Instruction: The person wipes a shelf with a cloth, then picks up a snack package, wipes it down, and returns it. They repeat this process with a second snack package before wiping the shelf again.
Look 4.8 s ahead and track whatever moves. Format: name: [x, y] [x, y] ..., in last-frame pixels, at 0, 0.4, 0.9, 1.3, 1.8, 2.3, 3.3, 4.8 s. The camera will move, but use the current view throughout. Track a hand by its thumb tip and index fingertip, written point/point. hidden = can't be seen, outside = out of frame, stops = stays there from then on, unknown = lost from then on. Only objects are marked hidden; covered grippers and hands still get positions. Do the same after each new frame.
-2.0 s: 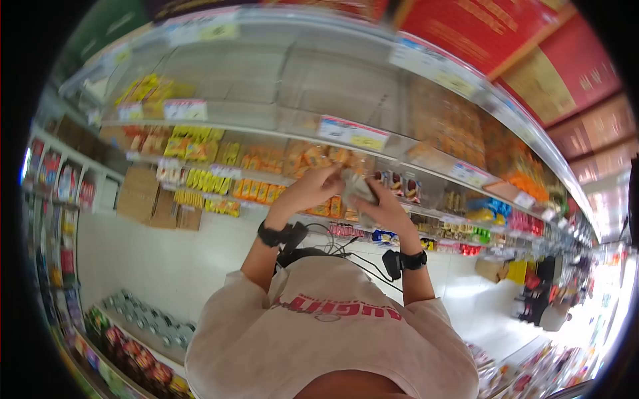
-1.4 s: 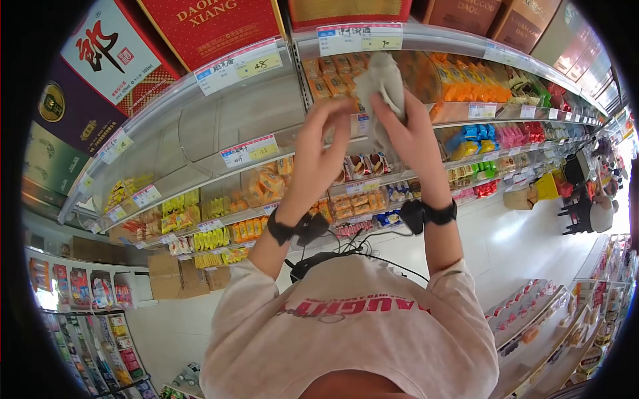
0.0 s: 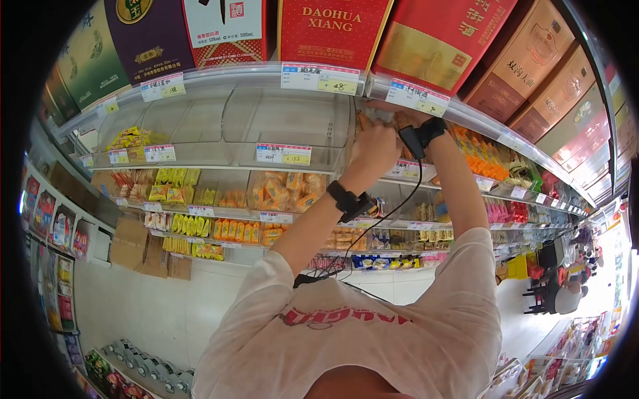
gray cloth: [379, 117] [383, 111] [402, 118] [430, 141] [432, 205] [411, 212] [409, 224] [401, 202]
orange snack package: hidden hidden hidden [396, 134] [392, 171] [378, 192] [383, 202] [375, 198]
left hand: [394, 141]/[386, 134] [393, 141]/[386, 132] [393, 139]/[387, 126] [399, 137]/[394, 118] [375, 157]/[386, 159] [358, 175]/[374, 180] [365, 191]/[372, 185] [380, 200]/[380, 185]
right hand: [379, 100]/[377, 100] [381, 100]/[378, 99] [395, 106]/[393, 102] [426, 141]/[420, 133] [430, 219]/[435, 189] [395, 211]/[397, 205] [400, 213]/[395, 213] [393, 198]/[394, 184]

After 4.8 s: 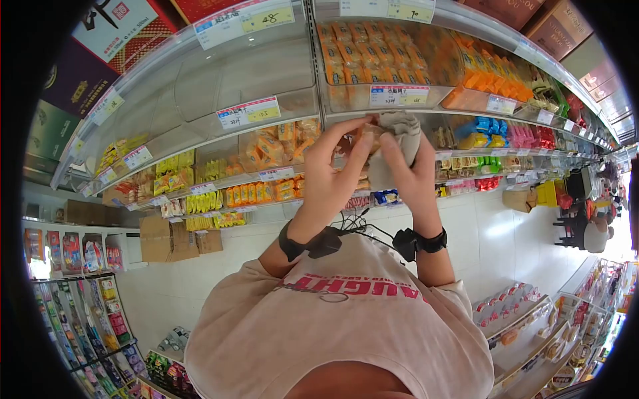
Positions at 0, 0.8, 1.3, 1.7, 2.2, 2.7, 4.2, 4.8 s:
gray cloth: [396, 142] [404, 148] [395, 138] [403, 138] [413, 148] [396, 164] [415, 165] [398, 159]
orange snack package: [361, 141] [370, 147] [359, 132] [364, 141] [376, 147] [372, 156] [385, 167] [365, 154]
left hand: [368, 142]/[366, 123] [375, 153]/[378, 131] [366, 138]/[359, 112] [374, 154]/[362, 118] [389, 167]/[372, 130] [380, 162]/[377, 135] [393, 177]/[390, 153] [362, 162]/[354, 136]
right hand: [385, 138]/[385, 119] [391, 140]/[388, 128] [382, 145]/[396, 111] [399, 137]/[393, 123] [416, 142]/[403, 132] [393, 161]/[384, 141] [409, 154]/[406, 152] [391, 154]/[391, 142]

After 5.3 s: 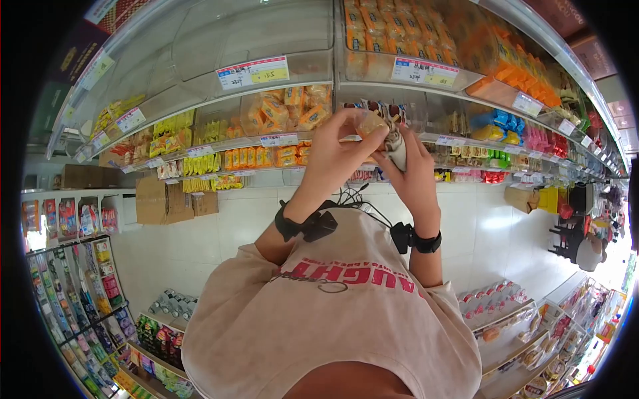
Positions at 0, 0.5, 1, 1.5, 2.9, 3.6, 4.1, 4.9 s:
gray cloth: [396, 149] [405, 167] [381, 146] [356, 142] [370, 144] [356, 150] [341, 116] [331, 122]
orange snack package: [371, 130] [377, 147] [335, 135] [319, 129] [341, 134] [324, 129] [298, 106] hidden
left hand: [381, 136]/[376, 116] [360, 143]/[368, 107] [314, 129]/[318, 108] [310, 133]/[308, 115] [344, 134]/[345, 131] [302, 107]/[310, 107] [298, 110]/[285, 97] [316, 130]/[313, 104]
right hand: [380, 151]/[395, 126] [399, 147]/[391, 145] [364, 135]/[362, 131] [328, 149]/[338, 128] [346, 148]/[358, 133] [335, 154]/[341, 149] [321, 120]/[325, 112] [324, 133]/[331, 106]

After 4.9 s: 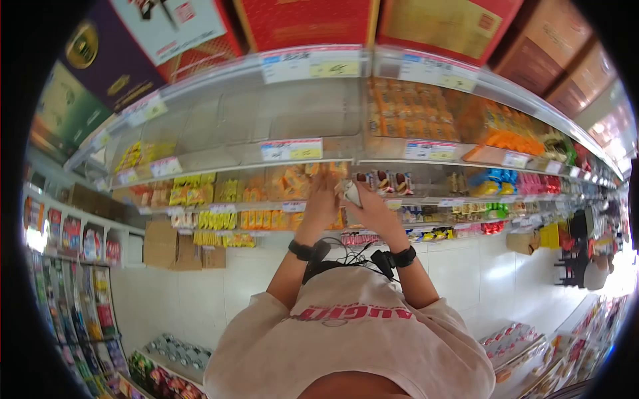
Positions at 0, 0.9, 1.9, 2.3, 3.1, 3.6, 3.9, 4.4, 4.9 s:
gray cloth: [349, 193] [451, 109] [427, 108] [430, 108] [428, 110] [444, 107] [467, 111] [446, 115] [446, 113]
left hand: [334, 199]/[332, 175] [431, 118]/[430, 113] [420, 127]/[415, 127] [422, 124]/[415, 120] [423, 124]/[416, 102] [430, 130]/[420, 113] [438, 120]/[423, 94] [429, 117]/[429, 97] [426, 126]/[426, 107]
right hand: [344, 203]/[349, 178] [450, 118]/[451, 97] [429, 117]/[433, 110] [431, 117]/[433, 108] [429, 122]/[429, 111] [442, 110]/[445, 94] [456, 100]/[460, 89] [437, 103]/[439, 92] [435, 112]/[437, 98]

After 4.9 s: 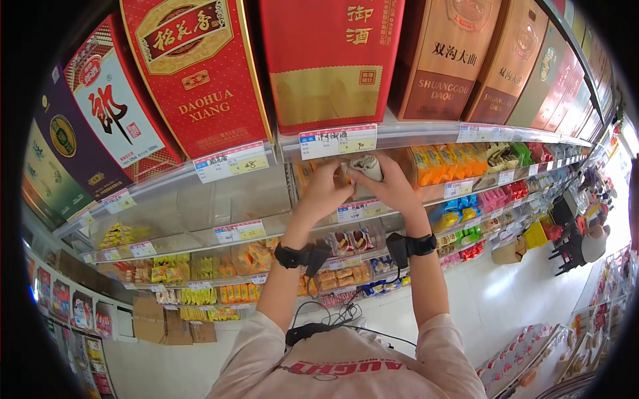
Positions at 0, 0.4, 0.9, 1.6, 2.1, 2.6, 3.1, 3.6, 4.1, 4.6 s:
gray cloth: [366, 171] [391, 163] [371, 169] [365, 174] [387, 195] [373, 257] [366, 259] [376, 244] [358, 273] [381, 261]
orange snack package: [344, 177] [359, 176] [349, 172] [349, 166] [348, 205] [339, 260] [323, 249] [328, 253] [326, 254] [352, 253]
left hand: [353, 187]/[352, 169] [357, 175]/[355, 160] [354, 179]/[349, 166] [346, 164]/[347, 154] [350, 220]/[338, 179] [333, 278]/[326, 226] [308, 250]/[304, 227] [314, 260]/[302, 237] [317, 254]/[312, 226] [343, 276]/[348, 243]
right hand: [355, 173]/[356, 159] [375, 156]/[377, 146] [358, 166]/[363, 155] [353, 179]/[362, 154] [369, 196]/[378, 166] [352, 272]/[350, 251] [336, 269]/[346, 258] [382, 241]/[365, 227] [333, 284]/[338, 275] [364, 250]/[352, 233]

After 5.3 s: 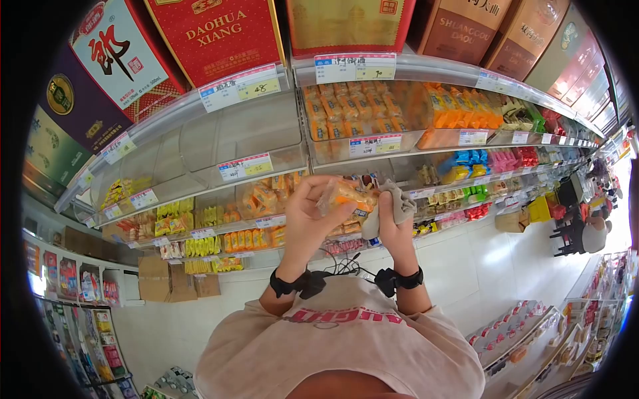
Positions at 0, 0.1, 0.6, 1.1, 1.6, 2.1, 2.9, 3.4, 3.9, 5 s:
gray cloth: [394, 206] [396, 208] [382, 212] [404, 198] [395, 200] [414, 194] [409, 195] [428, 205] [407, 212] [283, 190]
orange snack package: [354, 198] [356, 199] [357, 192] [371, 198] [361, 207] [373, 198] [395, 176] [405, 200] [394, 198] [257, 192]
left hand: [354, 211]/[339, 171] [351, 208]/[341, 174] [362, 207]/[351, 167] [370, 208]/[366, 185] [372, 216]/[372, 194] [377, 210]/[374, 180] [382, 195]/[380, 173] [397, 192]/[402, 182] [387, 197]/[387, 192] [257, 189]/[248, 179]
right hand: [378, 192]/[371, 193] [383, 194]/[374, 191] [361, 205]/[358, 203] [397, 183]/[374, 176] [382, 185]/[366, 181] [402, 179]/[382, 164] [394, 196]/[393, 184] [417, 212]/[420, 200] [394, 219]/[397, 206] [271, 181]/[274, 180]

